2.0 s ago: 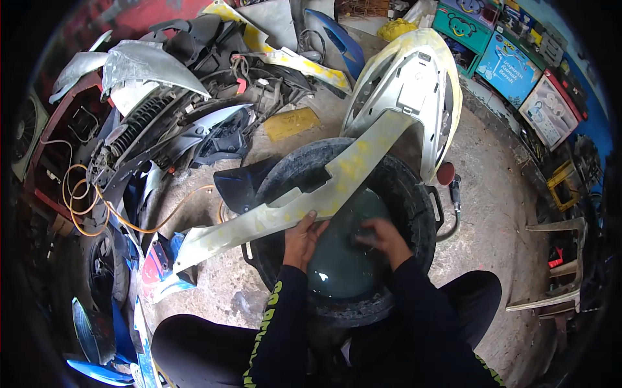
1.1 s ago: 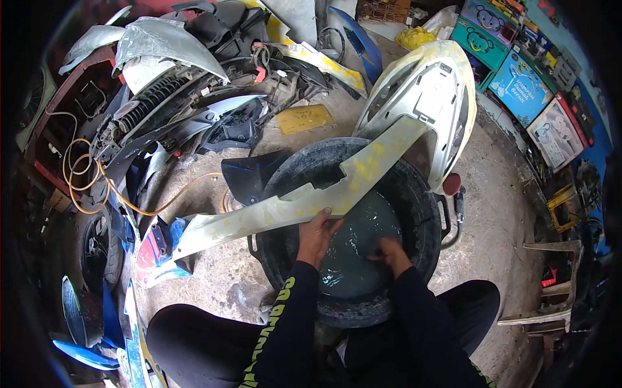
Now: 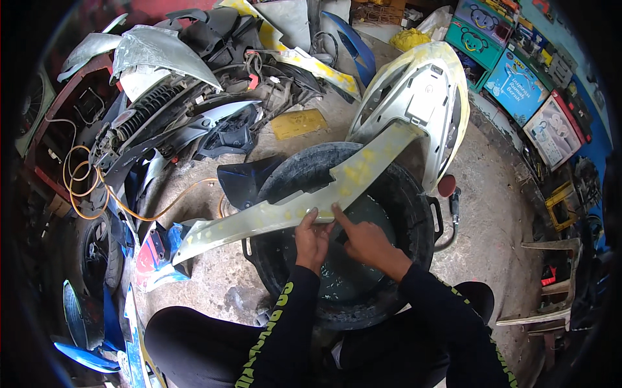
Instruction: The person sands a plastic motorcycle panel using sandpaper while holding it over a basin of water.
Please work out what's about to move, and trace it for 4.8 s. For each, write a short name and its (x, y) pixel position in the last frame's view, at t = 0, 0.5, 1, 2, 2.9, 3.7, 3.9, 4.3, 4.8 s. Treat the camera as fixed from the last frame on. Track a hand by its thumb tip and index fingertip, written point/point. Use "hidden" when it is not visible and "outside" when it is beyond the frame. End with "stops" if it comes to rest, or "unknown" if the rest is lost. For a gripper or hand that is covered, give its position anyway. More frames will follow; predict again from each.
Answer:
long grey plastic panel with yellow patches: (305, 207) (306, 207) (305, 207) (305, 207) (304, 207) (300, 211) (298, 211) (299, 210) (299, 225)
small dark piece of sandpaper: (341, 238) (347, 239) (330, 248) hidden (343, 244) (351, 232) (362, 222) (350, 224) (328, 228)
left hand: (313, 207)/(317, 200) (312, 210)/(316, 200) (310, 210)/(314, 202) (296, 205)/(311, 197) (296, 204)/(313, 198) (317, 209)/(319, 202) (317, 212)/(316, 204) (324, 209)/(326, 202) (325, 227)/(327, 218)
right hand: (348, 240)/(337, 203) (353, 244)/(347, 203) (337, 253)/(333, 210) (343, 250)/(323, 212) (346, 244)/(333, 207) (353, 237)/(342, 207) (361, 225)/(364, 210) (363, 240)/(363, 237) (343, 229)/(339, 216)

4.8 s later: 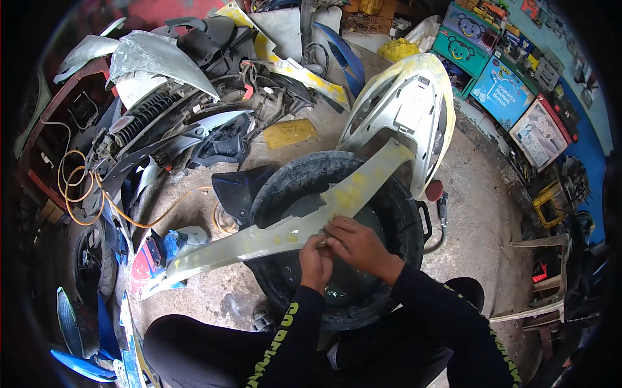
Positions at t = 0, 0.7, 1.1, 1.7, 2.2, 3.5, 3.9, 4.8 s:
long grey plastic panel with yellow patches: (296, 231) (303, 227) (301, 224) (304, 222) (301, 221) (301, 222) (291, 218) (298, 213)
small dark piece of sandpaper: (326, 233) (345, 200) (335, 220) (345, 197) (344, 197) (345, 202) (327, 217) (348, 197)
left hand: (322, 232)/(324, 224) (328, 231)/(327, 220) (330, 229)/(326, 217) (324, 219)/(325, 210) (322, 218)/(324, 209) (324, 225)/(323, 214) (319, 225)/(317, 215) (322, 223)/(321, 210)
right hand: (340, 233)/(336, 222) (347, 213)/(347, 208) (345, 221)/(341, 208) (346, 212)/(343, 203) (349, 204)/(346, 197) (347, 210)/(344, 207) (341, 218)/(337, 213) (350, 212)/(349, 214)

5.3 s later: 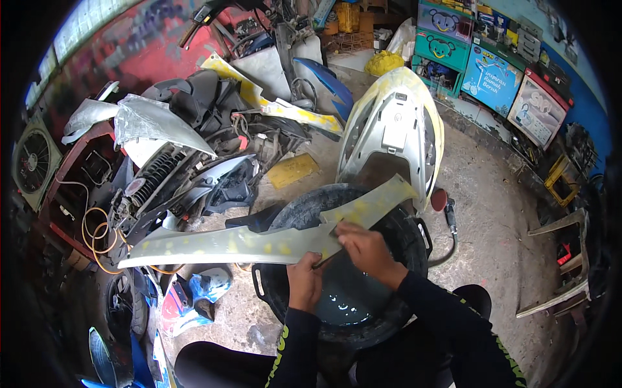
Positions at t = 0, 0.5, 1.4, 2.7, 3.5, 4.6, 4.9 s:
long grey plastic panel with yellow patches: (294, 243) (277, 256) (279, 256) (276, 258) (278, 251) (281, 256) (283, 255)
small dark piece of sandpaper: (335, 232) (317, 253) (332, 241) (329, 243) (327, 246) (332, 239) (332, 234)
left hand: (317, 253)/(311, 238) (302, 264)/(300, 254) stops
right hand: (341, 237)/(338, 234) (327, 258)/(324, 250) (339, 253)/(334, 248) (335, 249)/(332, 244) stops

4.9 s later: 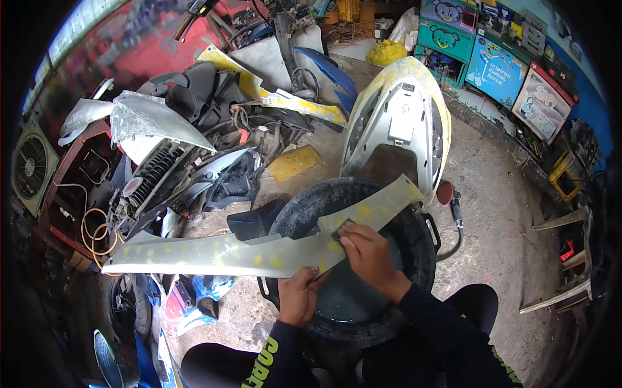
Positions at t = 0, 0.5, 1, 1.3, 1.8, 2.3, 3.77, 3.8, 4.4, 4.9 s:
small dark piece of sandpaper: (339, 232) (344, 238) (338, 245) (345, 239) (335, 248) (326, 255) (338, 232) (335, 234) (329, 246) (330, 240)

